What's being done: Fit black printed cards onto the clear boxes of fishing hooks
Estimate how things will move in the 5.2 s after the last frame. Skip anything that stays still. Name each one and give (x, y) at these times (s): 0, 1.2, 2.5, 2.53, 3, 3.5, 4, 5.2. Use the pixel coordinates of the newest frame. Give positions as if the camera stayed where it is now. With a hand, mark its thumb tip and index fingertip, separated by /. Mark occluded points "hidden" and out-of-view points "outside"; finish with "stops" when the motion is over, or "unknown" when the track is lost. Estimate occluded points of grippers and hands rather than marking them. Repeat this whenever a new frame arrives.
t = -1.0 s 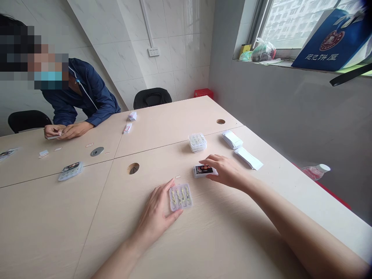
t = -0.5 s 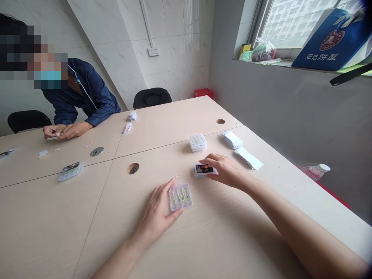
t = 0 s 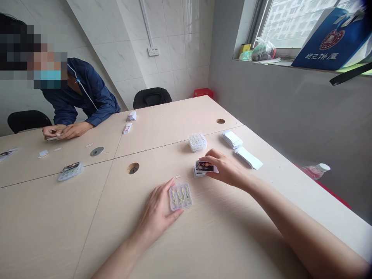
black printed sticker card with white backing: (205, 166) (180, 184) (175, 183) (175, 183) (166, 197) (165, 198) (165, 198) (172, 187)
left hand: (178, 208)/(174, 180) (172, 199)/(175, 204) (165, 198)/(165, 206) (166, 198)/(165, 206) (167, 205)/(167, 210) (166, 205)/(167, 208) (168, 206)/(169, 208) (168, 200)/(169, 204)
right hand: (209, 173)/(200, 163) (194, 187)/(178, 188) (181, 192)/(175, 194) (179, 195)/(174, 196) (175, 201)/(172, 204) (174, 201)/(174, 204) (176, 200)/(174, 205) (180, 197)/(172, 204)

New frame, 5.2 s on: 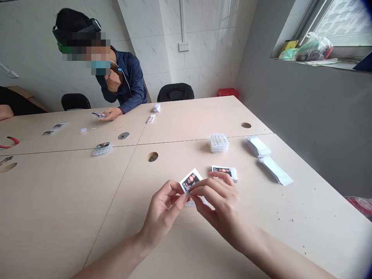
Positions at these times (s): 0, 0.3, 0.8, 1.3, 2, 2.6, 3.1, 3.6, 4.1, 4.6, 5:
left hand: (186, 194)/(186, 197) (186, 194)/(184, 199) (188, 194)/(187, 199) (186, 195)/(186, 202) (183, 190)/(184, 196) (186, 191)/(186, 199) (185, 191)/(185, 200) (185, 192)/(185, 201) (186, 192)/(186, 190) (186, 190)/(182, 199) (185, 190)/(181, 198)

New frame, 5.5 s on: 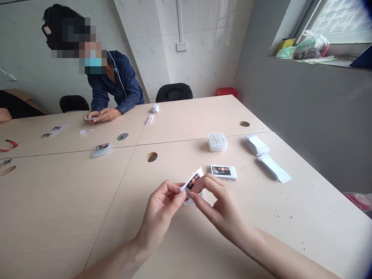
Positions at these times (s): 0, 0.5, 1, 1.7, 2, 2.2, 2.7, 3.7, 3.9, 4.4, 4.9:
black printed sticker card with white backing: (192, 181) (192, 182) (192, 183) (190, 186) (191, 186) (191, 186) (189, 186) (187, 185) stops
left hand: (185, 192)/(181, 199) (183, 190)/(181, 198) (183, 189)/(180, 198) (181, 189)/(180, 198) (182, 188)/(181, 196) (183, 189)/(183, 196) (182, 189)/(180, 196) (180, 186)/(177, 194) stops
right hand: (193, 192)/(194, 200) (194, 191)/(196, 198) (194, 191)/(197, 198) (196, 189)/(198, 196) (196, 190)/(199, 197) (195, 192)/(198, 199) (195, 190)/(198, 197) (196, 184)/(198, 194) stops

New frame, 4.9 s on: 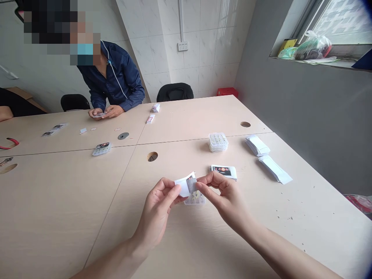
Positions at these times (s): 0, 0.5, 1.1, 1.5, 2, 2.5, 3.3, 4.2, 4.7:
left hand: (179, 184)/(177, 193) (179, 184)/(177, 192) (178, 183)/(178, 190) (178, 183)/(177, 189) (177, 183)/(177, 190) (177, 184)/(175, 192) (175, 182)/(173, 193) (175, 182)/(174, 192) (172, 180)/(172, 189)
right hand: (198, 182)/(201, 192) (199, 181)/(203, 190) (200, 181)/(202, 190) (199, 179)/(203, 189) (199, 179)/(201, 189) (200, 179)/(204, 189) (202, 178)/(205, 188) (201, 179)/(206, 188) (203, 176)/(206, 187)

